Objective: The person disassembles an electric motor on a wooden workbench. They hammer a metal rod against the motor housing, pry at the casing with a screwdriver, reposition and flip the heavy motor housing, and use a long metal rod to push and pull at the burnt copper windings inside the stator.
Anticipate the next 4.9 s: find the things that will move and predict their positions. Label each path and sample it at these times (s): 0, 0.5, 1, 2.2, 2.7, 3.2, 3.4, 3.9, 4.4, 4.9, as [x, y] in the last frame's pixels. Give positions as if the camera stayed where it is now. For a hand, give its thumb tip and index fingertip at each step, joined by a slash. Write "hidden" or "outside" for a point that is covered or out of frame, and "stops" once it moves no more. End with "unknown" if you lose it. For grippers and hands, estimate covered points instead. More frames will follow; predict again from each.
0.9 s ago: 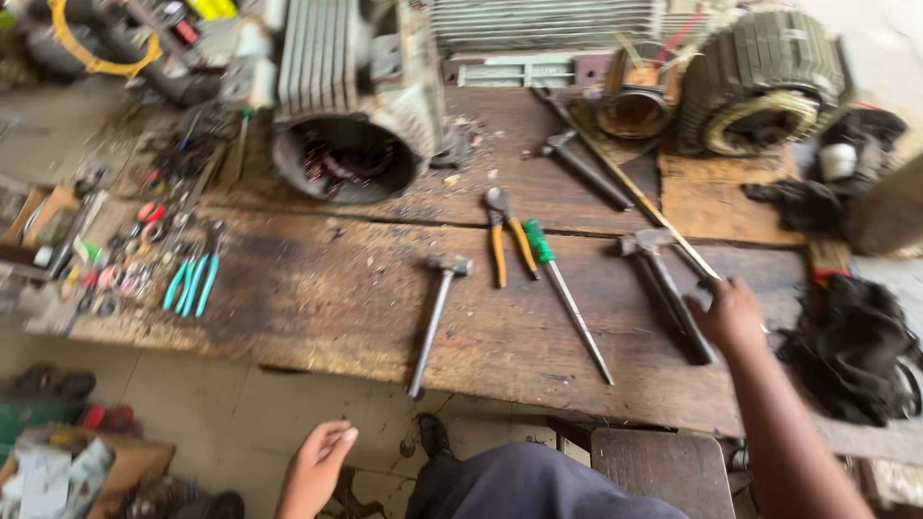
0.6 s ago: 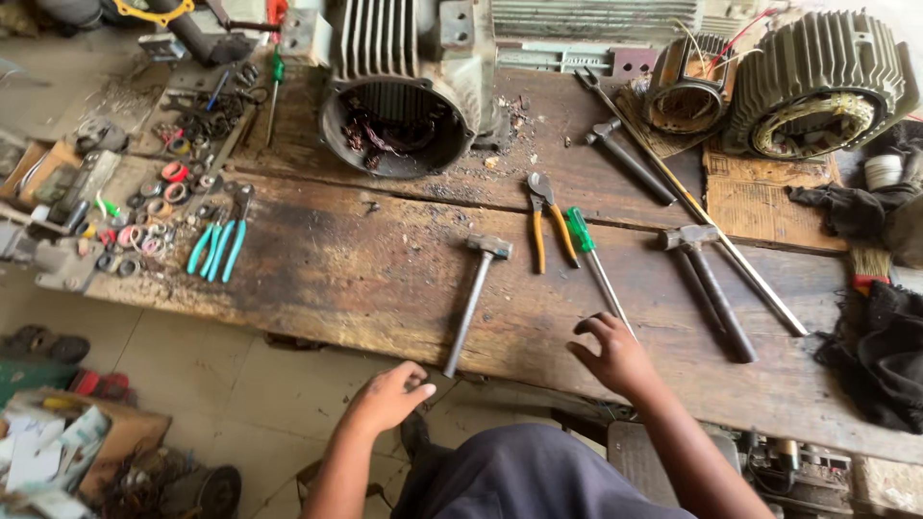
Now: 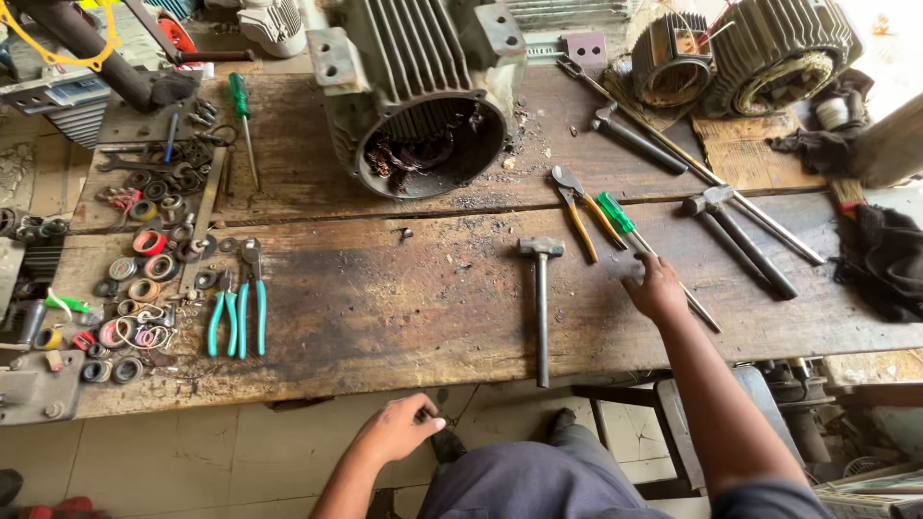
long green-handled screwdriver: [652, 255] [646, 250] [568, 329] [521, 206] [516, 212] [517, 201] [515, 195] [519, 195] [521, 217] [477, 251]
left hand: [441, 423]/[430, 414] [450, 403]/[441, 392] [485, 278]/[503, 272] [513, 181]/[508, 201] [368, 44]/[319, 3] [376, 57]/[356, 36] [436, 195]/[425, 210] [384, 175]/[401, 209] [390, 189]/[394, 199] [379, 183]/[383, 201]
right hand: [616, 275]/[635, 249] [632, 240]/[645, 237] [570, 335]/[551, 320] [544, 232]/[559, 231] [536, 235]/[556, 232] [543, 226]/[555, 217] [538, 220]/[550, 213] [541, 216]/[563, 219] [549, 240]/[572, 235] [488, 280]/[501, 271]

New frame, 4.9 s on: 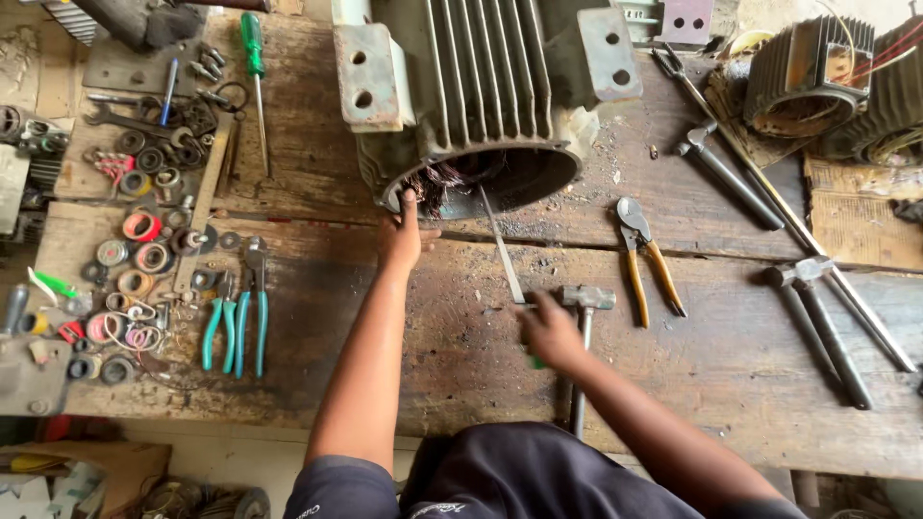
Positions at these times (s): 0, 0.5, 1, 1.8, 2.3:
long green-handled screwdriver: [511, 277] [443, 280] [445, 265] [469, 260] [514, 271]
left hand: [410, 186]/[411, 196] [428, 319]/[420, 306] [443, 288]/[428, 288] [457, 310]/[444, 312] [527, 293]/[535, 295]
right hand: [517, 311]/[532, 296] [434, 298]/[448, 292] [459, 245]/[473, 234] [457, 236]/[456, 239] [520, 318]/[525, 283]

